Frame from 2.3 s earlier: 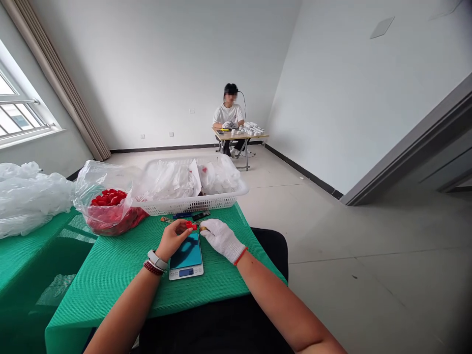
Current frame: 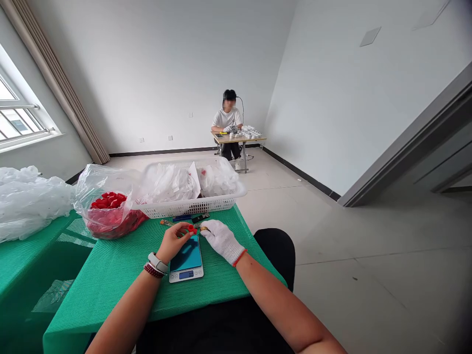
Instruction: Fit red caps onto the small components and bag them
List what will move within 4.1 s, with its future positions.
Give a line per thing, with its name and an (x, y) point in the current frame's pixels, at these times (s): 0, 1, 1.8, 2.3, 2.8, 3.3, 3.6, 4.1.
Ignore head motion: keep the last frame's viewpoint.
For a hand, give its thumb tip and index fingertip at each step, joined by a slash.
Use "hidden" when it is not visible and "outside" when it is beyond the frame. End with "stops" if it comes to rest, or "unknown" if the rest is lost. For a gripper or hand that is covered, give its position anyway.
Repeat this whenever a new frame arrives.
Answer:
gold and dark lighter: (205, 229) (219, 222) (224, 223) stops
left hand: (193, 232)/(192, 227) (188, 226)/(185, 223) (193, 232)/(191, 231) (198, 236)/(193, 237) (195, 230)/(194, 239) (196, 234)/(196, 237) (196, 233)/(194, 238) (197, 236)/(198, 229)
right hand: (202, 231)/(201, 228) (222, 216)/(220, 209) (200, 236)/(194, 232) (199, 234)/(196, 235) (198, 238)/(197, 240) (199, 234)/(197, 238) stops

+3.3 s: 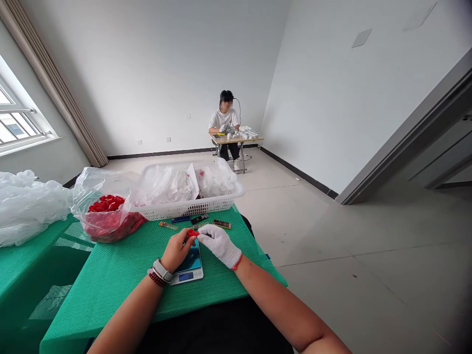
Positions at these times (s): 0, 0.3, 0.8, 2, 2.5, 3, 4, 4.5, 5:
left hand: (195, 236)/(195, 238) (195, 234)/(194, 239) (196, 238)/(197, 230) (197, 239)/(197, 237) (194, 234)/(191, 247) (197, 237)/(193, 242) (196, 237)/(196, 232) (195, 235)/(195, 239) (196, 236)/(197, 229)

